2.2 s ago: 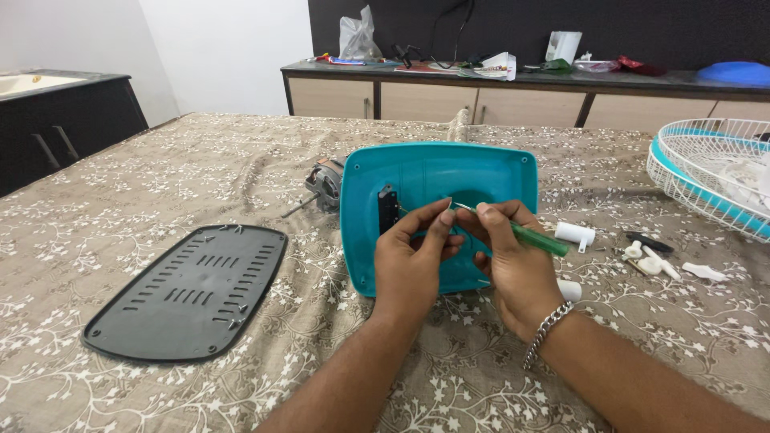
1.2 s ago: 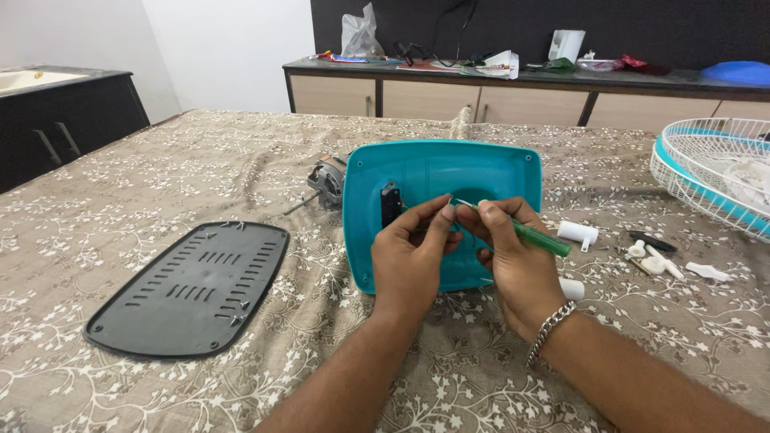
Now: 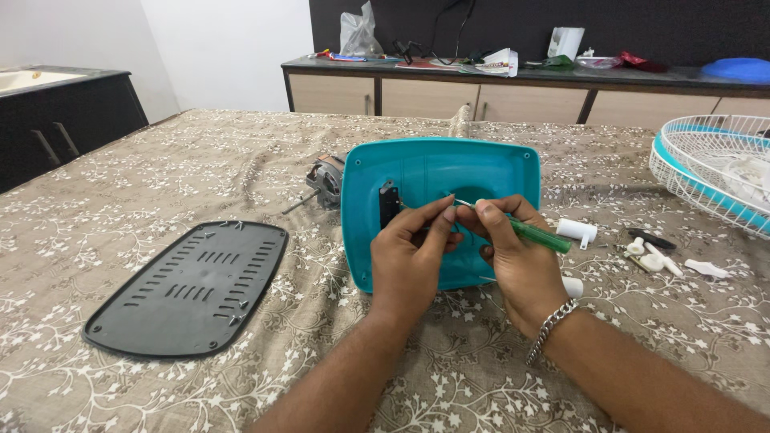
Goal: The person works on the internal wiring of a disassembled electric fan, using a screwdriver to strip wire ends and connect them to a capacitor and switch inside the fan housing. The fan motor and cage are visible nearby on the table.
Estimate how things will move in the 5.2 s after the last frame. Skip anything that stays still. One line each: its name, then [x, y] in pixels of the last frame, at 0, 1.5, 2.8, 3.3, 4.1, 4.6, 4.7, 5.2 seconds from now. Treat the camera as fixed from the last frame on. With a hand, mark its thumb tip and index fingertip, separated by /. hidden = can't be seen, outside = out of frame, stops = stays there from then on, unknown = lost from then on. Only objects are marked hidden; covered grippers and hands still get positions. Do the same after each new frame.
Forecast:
green-handled screwdriver: [521, 227] hidden [566, 257] stops
left hand: [450, 215]/[454, 201] [448, 210]/[449, 208] [438, 216]/[437, 212] [429, 218]/[429, 198] [450, 207]/[446, 212] [444, 202]/[447, 185] [445, 210]/[448, 192] [441, 218]/[445, 214]
right hand: [485, 205]/[483, 214] [504, 192]/[498, 178] [460, 222]/[459, 215] [464, 214]/[463, 214] [466, 221]/[472, 210] [469, 208]/[469, 211] [468, 211]/[466, 215] [465, 224]/[467, 214]

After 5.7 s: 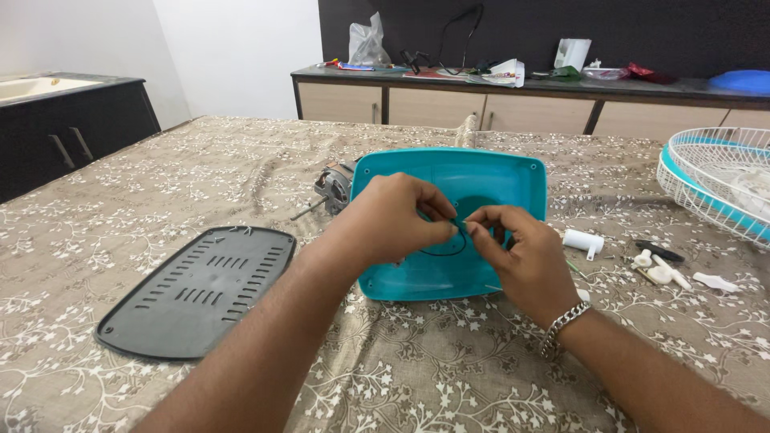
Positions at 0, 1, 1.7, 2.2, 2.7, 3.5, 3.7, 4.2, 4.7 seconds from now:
left hand: [444, 232]/[443, 221] [454, 223]/[446, 230] [455, 220]/[452, 221] [449, 225]/[450, 209] [457, 232]/[457, 221] [454, 231]/[449, 226] [446, 227]/[444, 223] [454, 231]/[444, 231] [445, 237]/[439, 233]
right hand: [472, 229]/[476, 224] [475, 227]/[477, 222] [468, 229]/[472, 228] [476, 224]/[478, 223] [471, 228]/[474, 226] [469, 235]/[472, 229] [475, 215]/[466, 216] [468, 222]/[461, 250] [462, 248]/[463, 241]

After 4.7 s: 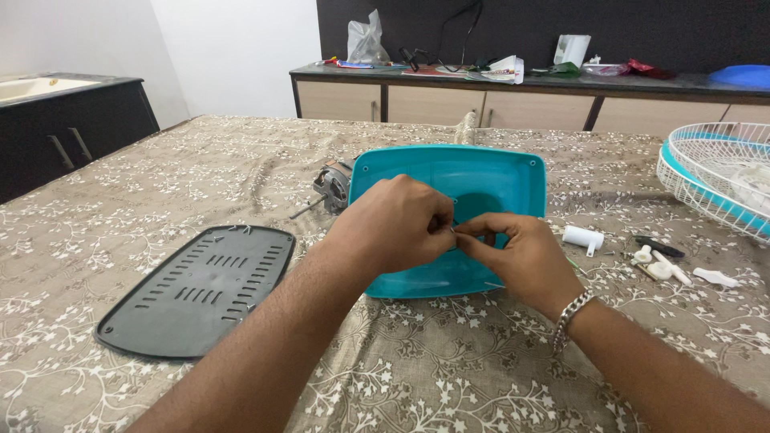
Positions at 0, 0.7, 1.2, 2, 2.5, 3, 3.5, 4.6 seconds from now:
thin fan wires: [455, 231] [453, 231] [454, 232] [456, 217] [482, 217] [469, 220] [463, 222] [461, 224]
left hand: [444, 234]/[438, 230] [443, 231]/[437, 231] [445, 236]/[433, 235] [430, 229]/[423, 230] [491, 265]/[481, 241] [455, 222]/[452, 223] [452, 218]/[461, 219] [458, 212]/[459, 209]
right hand: [462, 245]/[462, 238] [460, 232]/[452, 245] [460, 239]/[460, 230] [465, 228]/[471, 221] [494, 201]/[501, 199] [470, 231]/[455, 212] [466, 234]/[472, 209] [467, 222]/[463, 208]

